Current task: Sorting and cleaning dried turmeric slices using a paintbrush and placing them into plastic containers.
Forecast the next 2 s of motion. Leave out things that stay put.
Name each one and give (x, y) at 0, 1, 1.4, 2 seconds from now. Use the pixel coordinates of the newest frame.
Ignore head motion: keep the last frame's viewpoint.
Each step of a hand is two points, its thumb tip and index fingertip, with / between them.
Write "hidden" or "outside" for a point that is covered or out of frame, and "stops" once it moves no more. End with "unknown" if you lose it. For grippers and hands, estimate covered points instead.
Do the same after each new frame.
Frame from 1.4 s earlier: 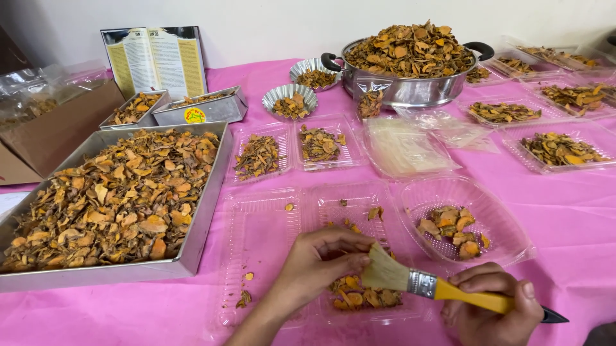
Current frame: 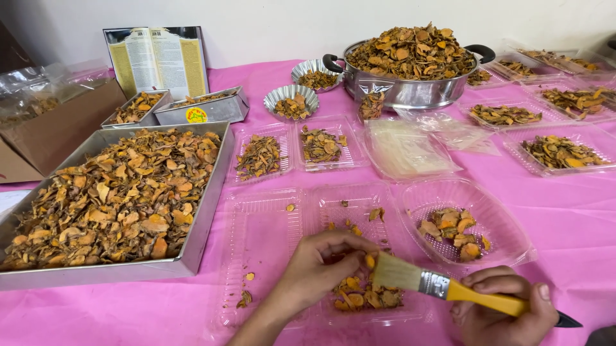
yellow-handled paintbrush: (464, 293) (474, 281) (471, 283) (467, 286)
left hand: (363, 258)/(377, 249) (351, 287)/(363, 295) (351, 308)/(364, 305) (363, 282)/(364, 282)
right hand: (542, 287)/(480, 295) (549, 286)/(491, 284) (550, 287)/(489, 287) (546, 288)/(484, 288)

